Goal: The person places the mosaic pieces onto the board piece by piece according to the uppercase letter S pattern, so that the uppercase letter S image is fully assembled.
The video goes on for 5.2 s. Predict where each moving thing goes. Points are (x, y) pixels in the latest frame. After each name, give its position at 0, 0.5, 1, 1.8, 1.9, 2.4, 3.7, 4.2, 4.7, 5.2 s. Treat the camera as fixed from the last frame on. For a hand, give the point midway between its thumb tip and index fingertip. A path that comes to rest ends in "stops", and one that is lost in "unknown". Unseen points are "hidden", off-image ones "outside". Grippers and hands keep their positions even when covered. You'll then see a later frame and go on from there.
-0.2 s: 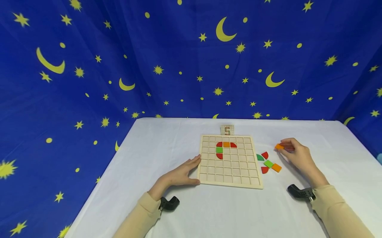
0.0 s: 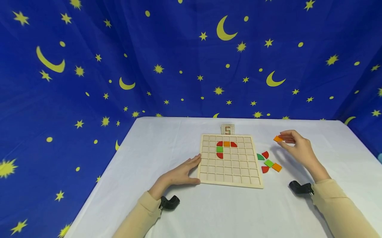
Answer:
orange square tile: (278, 139) (250, 135) (231, 142) (227, 155) stops
dark green quarter-circle tile: (260, 157) (260, 157) (260, 157) (260, 157) (260, 157) (260, 157) (260, 157) (259, 157) (264, 145) (247, 141)
right hand: (279, 139) (251, 135) (230, 142) (226, 155) (225, 155) (225, 151) (261, 152) (258, 156) (262, 146) (247, 141)

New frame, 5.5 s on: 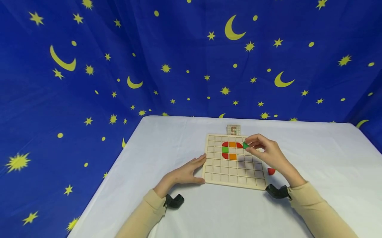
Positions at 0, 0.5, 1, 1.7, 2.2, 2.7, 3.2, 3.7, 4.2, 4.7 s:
dark green quarter-circle tile: (245, 145) (240, 153) (240, 156) stops
light green square tile: (276, 164) (276, 164) (276, 164) (276, 164) (276, 164) (276, 164) (275, 165) (275, 163) (266, 155) (244, 160)
right hand: (245, 146) (239, 153) (238, 157) (240, 153) (267, 150) (276, 159) (274, 165) (274, 163) (266, 155) (244, 161)

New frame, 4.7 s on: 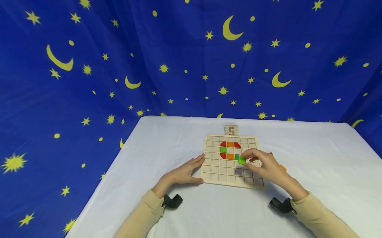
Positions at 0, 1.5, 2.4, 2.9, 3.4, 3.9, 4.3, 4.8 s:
red quarter-circle tile: (270, 154) (270, 154) (270, 155) (269, 155) (270, 146) (246, 164) (241, 170) (239, 171)
right hand: (242, 161) (238, 159) (271, 154) (266, 155) (270, 146) (245, 163) (238, 169) (236, 170)

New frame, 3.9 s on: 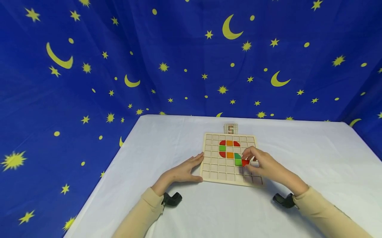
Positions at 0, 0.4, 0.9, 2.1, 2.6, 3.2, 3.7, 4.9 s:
red quarter-circle tile: (245, 163) (240, 168) stops
orange square tile: (280, 167) (280, 167) (280, 167) (280, 167) (280, 167) (284, 155) (253, 148) (231, 168)
right hand: (244, 162) (237, 167) (235, 168) (281, 157) (279, 166) (283, 155) (255, 148) (229, 168)

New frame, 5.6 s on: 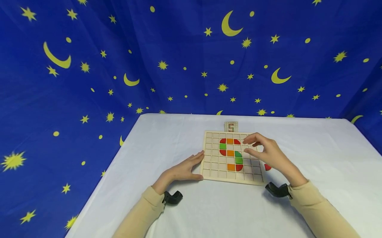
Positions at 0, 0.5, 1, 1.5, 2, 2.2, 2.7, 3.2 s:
red quarter-circle tile: (267, 167) (267, 167) (268, 166) (269, 166) (274, 152) (263, 147) (223, 152) hidden
right hand: (244, 147) (274, 156) (264, 165) (266, 166) (273, 153) (262, 148) (222, 152) unknown

